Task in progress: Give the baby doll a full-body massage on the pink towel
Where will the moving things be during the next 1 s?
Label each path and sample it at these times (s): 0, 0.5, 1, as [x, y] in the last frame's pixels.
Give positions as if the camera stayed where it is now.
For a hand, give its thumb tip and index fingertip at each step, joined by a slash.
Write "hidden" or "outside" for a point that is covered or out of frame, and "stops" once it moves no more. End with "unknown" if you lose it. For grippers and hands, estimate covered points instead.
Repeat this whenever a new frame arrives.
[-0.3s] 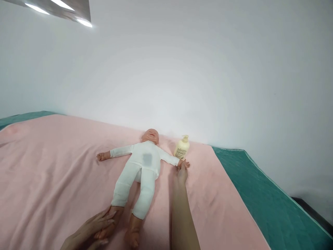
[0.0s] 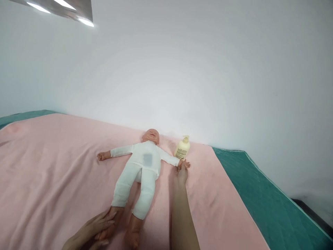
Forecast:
left hand: [104, 237]/[111, 218] [124, 187]/[124, 175] [130, 169]/[130, 159]
right hand: [184, 160]/[182, 159] [159, 160]/[162, 153] [154, 164]/[152, 156]

